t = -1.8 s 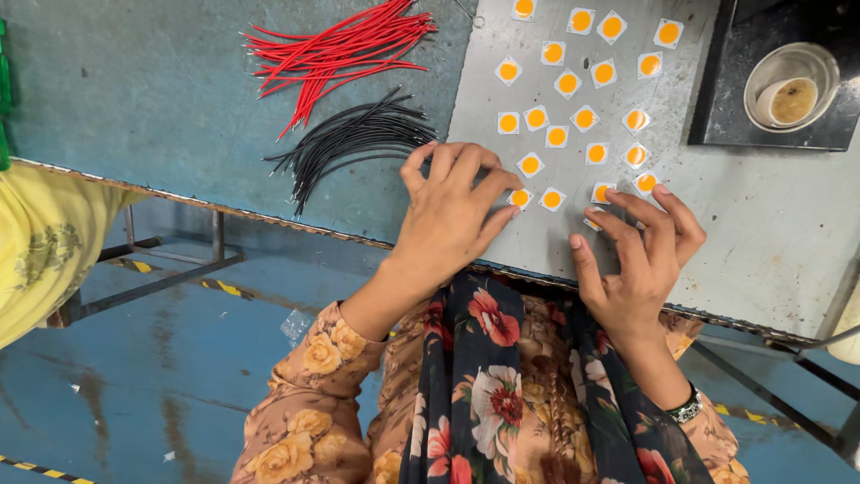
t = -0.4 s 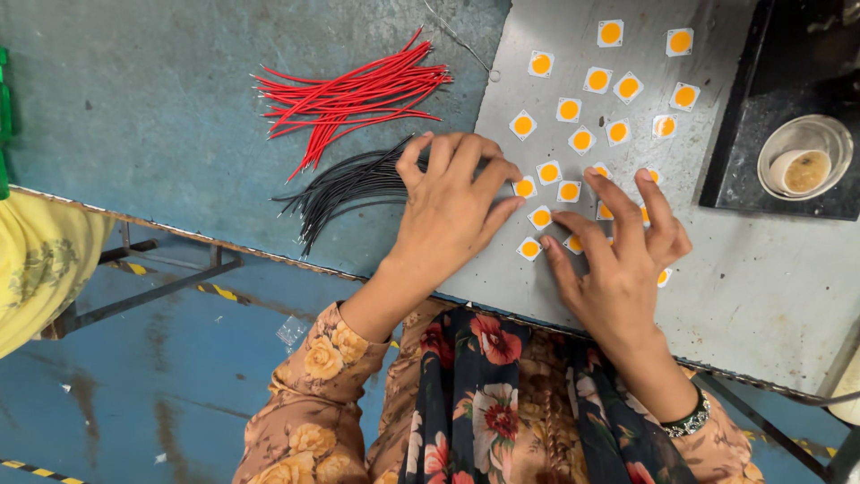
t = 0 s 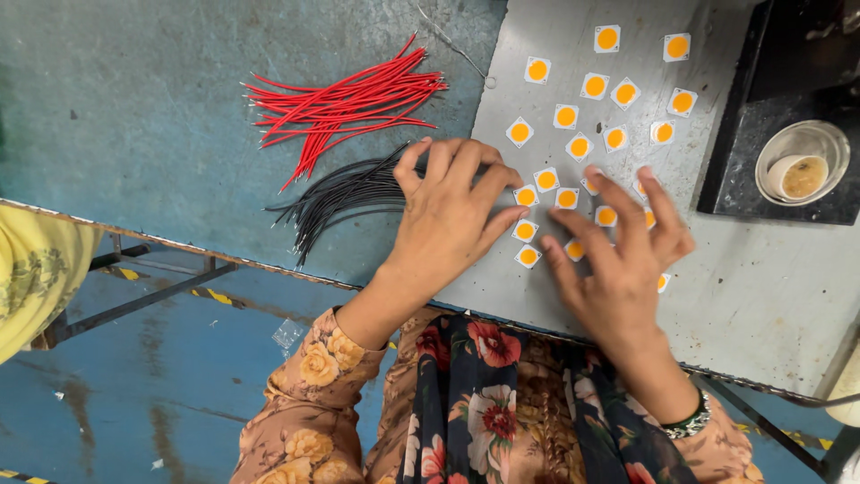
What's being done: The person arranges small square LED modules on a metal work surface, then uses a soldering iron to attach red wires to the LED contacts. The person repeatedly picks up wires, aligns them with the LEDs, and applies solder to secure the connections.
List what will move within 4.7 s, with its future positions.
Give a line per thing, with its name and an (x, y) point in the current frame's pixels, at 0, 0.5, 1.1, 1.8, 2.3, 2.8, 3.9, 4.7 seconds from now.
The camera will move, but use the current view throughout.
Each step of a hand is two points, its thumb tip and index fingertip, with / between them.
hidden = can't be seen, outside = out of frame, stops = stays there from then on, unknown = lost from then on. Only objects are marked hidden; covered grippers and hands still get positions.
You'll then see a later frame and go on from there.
square white and yellow LED module: (524, 230) (541, 240) stops
square white and yellow LED module: (525, 196) (543, 205) stops
square white and yellow LED module: (519, 132) (520, 137) (526, 139) (528, 142) (549, 148) stops
square white and yellow LED module: (537, 70) (537, 70) (537, 70) (537, 70) (537, 70) (553, 51) hidden hidden
square white and yellow LED module: (546, 179) (547, 179) (554, 179) (552, 167) (580, 179) stops
left hand: (522, 212)/(514, 183) (524, 147)/(522, 115) (517, 152)/(533, 133) (513, 148)/(535, 132) (513, 143)/(519, 112) (540, 47)/(554, 35) (557, 77)/(580, 85) (571, 127)/(581, 114)
right hand: (546, 240)/(556, 219) (553, 193)/(562, 187) (578, 197)/(561, 189) (560, 185)/(568, 176) (576, 176)/(583, 166) (640, 205)/(651, 189) (686, 286)/(695, 284) (677, 292)/(685, 291)

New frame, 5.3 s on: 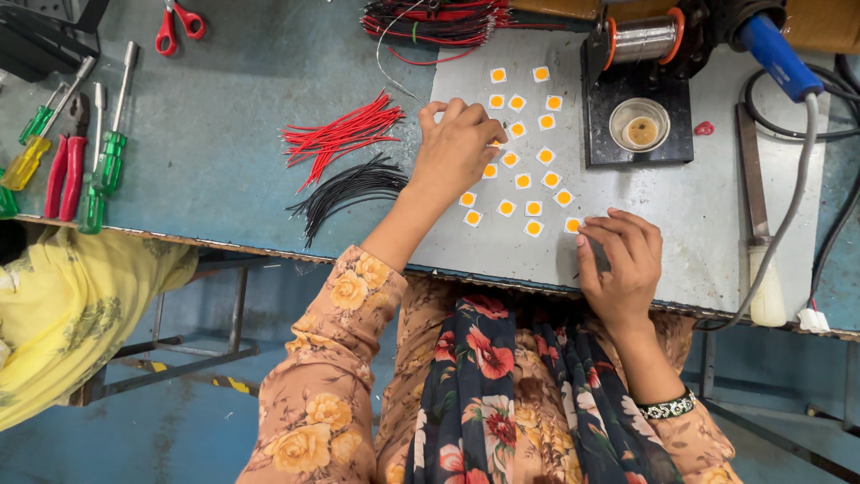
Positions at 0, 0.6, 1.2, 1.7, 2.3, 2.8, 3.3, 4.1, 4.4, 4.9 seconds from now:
blue soldering iron: (774, 54) (774, 54) (774, 54) hidden hidden hidden hidden (596, 254) (591, 254) (558, 237)
red wire: hidden hidden hidden hidden hidden (375, 82) (420, 197) (416, 218) stops
red wire: hidden hidden hidden hidden hidden hidden (419, 193) (421, 224) stops
left hand: (494, 153)/(500, 141) (504, 204)/(505, 186) (421, 184)/(413, 166) (394, 185)/(377, 155) (390, 122)/(379, 96) (382, 85)/(377, 77) (437, 196)/(436, 186) (454, 213)/(454, 201) (452, 215)/(452, 205) (450, 218)/(447, 207)
right hand: (583, 237)/(584, 230) (583, 234)/(585, 227) (592, 223)/(596, 218) (798, 102)/(766, 111) (810, 73)/(772, 83) (841, 63)/(808, 65) unknown

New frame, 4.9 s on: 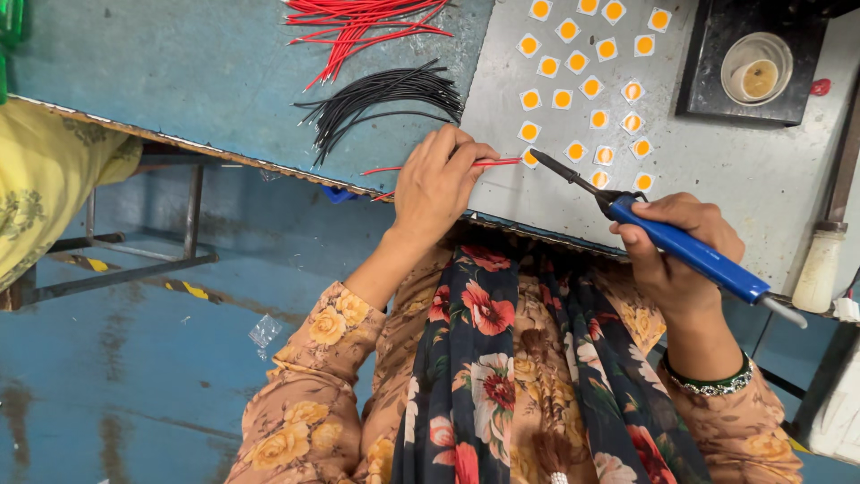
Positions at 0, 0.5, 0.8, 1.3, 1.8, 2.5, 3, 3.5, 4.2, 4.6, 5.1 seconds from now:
blue soldering iron: (648, 226) (636, 224) (634, 224) (620, 227) (634, 221) (613, 220) (603, 215) (623, 213) (711, 202) (684, 186) (623, 180)
red wire: (443, 164) (441, 158) (438, 158) (432, 161) (426, 163) (421, 166) (419, 167) (418, 166) (452, 174) stops
red wire: (445, 173) (444, 171) (444, 171) (443, 173) (443, 175) (443, 175) (443, 175) (443, 174) (433, 153) (434, 164) (434, 168)
left hand: (487, 168)/(487, 155) (487, 167)/(485, 153) (486, 168)/(486, 154) (486, 167)/(486, 157) (485, 170)/(487, 156) (486, 171)/(487, 157) (487, 170)/(488, 156) (484, 170)/(487, 156) (471, 146)/(484, 121) (490, 151)/(485, 142) (490, 157)/(487, 145)
right hand: (619, 224)/(647, 211) (608, 224)/(637, 212) (606, 224)/(635, 212) (591, 224)/(623, 215) (609, 218)/(645, 211) (588, 216)/(620, 205) (584, 209)/(613, 198) (601, 205)/(633, 200) (692, 191)/(723, 183) (664, 174)/(695, 163) (595, 177)/(625, 168)

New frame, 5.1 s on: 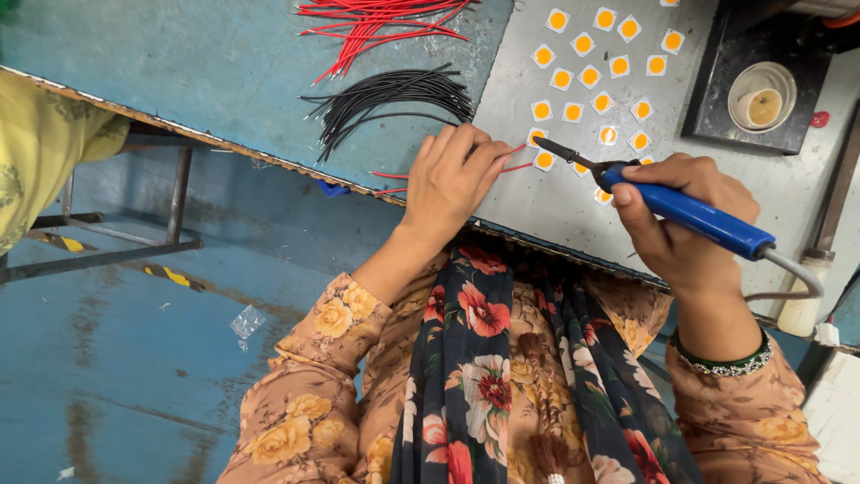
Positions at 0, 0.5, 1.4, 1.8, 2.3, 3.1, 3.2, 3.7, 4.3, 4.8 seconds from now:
blue soldering iron: (648, 192) (639, 193) (648, 203) (646, 206) (635, 204) (756, 214) (760, 216) (777, 218) (788, 217) (753, 200)
red wire: hidden hidden hidden hidden hidden hidden hidden hidden outside (469, 75)
left hand: (505, 162)/(504, 149) (507, 162)/(503, 151) (507, 164)/(505, 154) (507, 165)/(507, 155) (508, 166)/(508, 155) (507, 166)/(505, 156) (507, 166)/(505, 157) (511, 152)/(504, 129) outside (519, 91)/(526, 85)
right hand: (609, 188)/(638, 182) (600, 188)/(632, 185) (608, 196)/(637, 186) (611, 199)/(642, 194) (600, 200)/(629, 192) (772, 221)/(786, 204) (777, 224)/(790, 210) (804, 237)/(803, 222) (812, 234)/(826, 221) (767, 203)/(785, 190)

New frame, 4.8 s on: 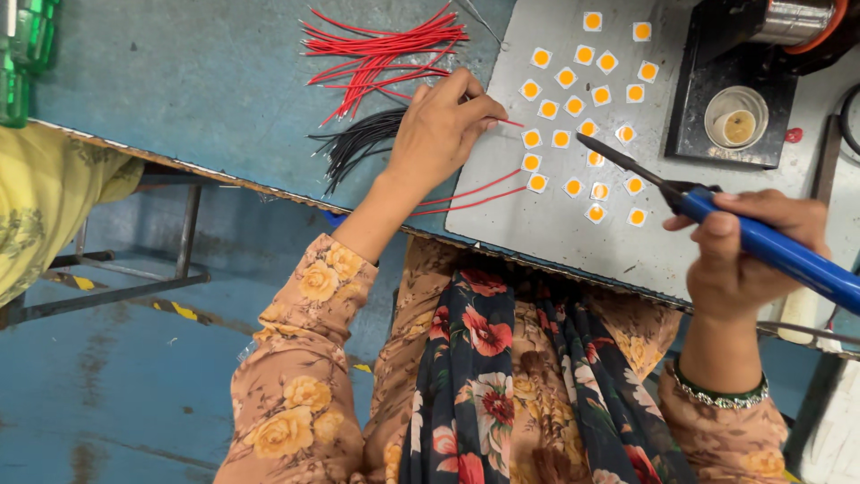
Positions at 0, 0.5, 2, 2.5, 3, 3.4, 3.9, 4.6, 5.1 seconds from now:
blue soldering iron: (712, 212) (644, 185) (617, 172) (635, 169) (630, 165) (617, 161) (584, 150) (686, 165) (732, 197)
red wire: (446, 109) (442, 115) (439, 118) (440, 120) (439, 119) (440, 119) (440, 118) (442, 118) (441, 131)
left hand: (493, 121)/(499, 115) (484, 130)/(496, 126) (483, 129)/(491, 126) (484, 128)/(491, 127) (486, 128)/(491, 126) (487, 127)/(493, 125) (489, 129)/(493, 127) (487, 128)/(494, 127) (488, 137)/(489, 133)
right hand: (723, 214)/(741, 202) (621, 175)/(645, 171) (589, 160)/(612, 163) (600, 151)/(629, 159) (601, 147)/(626, 155) (593, 143)/(616, 153) (548, 138)/(579, 143) (678, 153)/(698, 156) (754, 195)/(759, 198)

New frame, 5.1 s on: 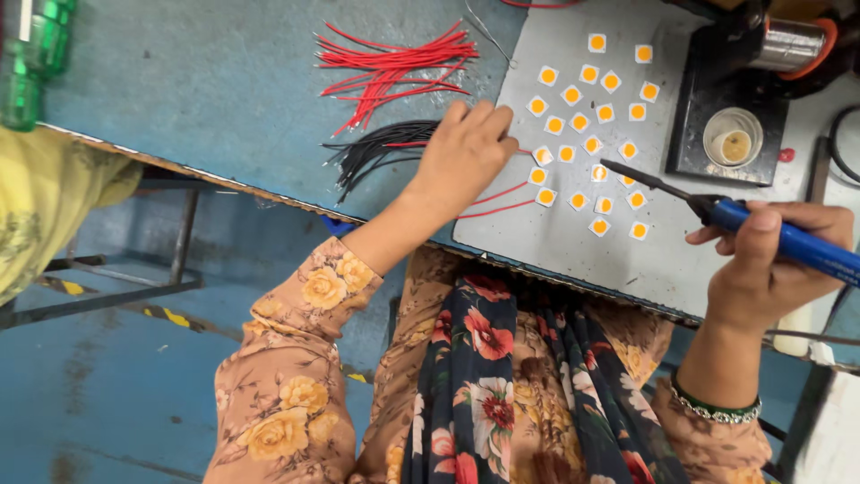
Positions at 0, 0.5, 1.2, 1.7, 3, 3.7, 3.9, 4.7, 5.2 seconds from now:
blue soldering iron: (742, 219) (773, 231) (738, 196) (696, 177) (656, 164) (644, 161) (628, 164) (663, 167) (643, 167)
red wire: (457, 144) (420, 157) stops
left hand: (502, 152)/(503, 147) (466, 62)/(454, 54) (527, 137)/(525, 128) (522, 151)/(522, 140) stops
right hand: (765, 219)/(767, 221) (821, 240)/(795, 244) (749, 193)/(758, 186) (671, 161)/(689, 159) (617, 158)/(645, 154) (602, 155)/(629, 154) (590, 161)/(614, 155) (633, 159)/(654, 159) (606, 160)/(628, 159)

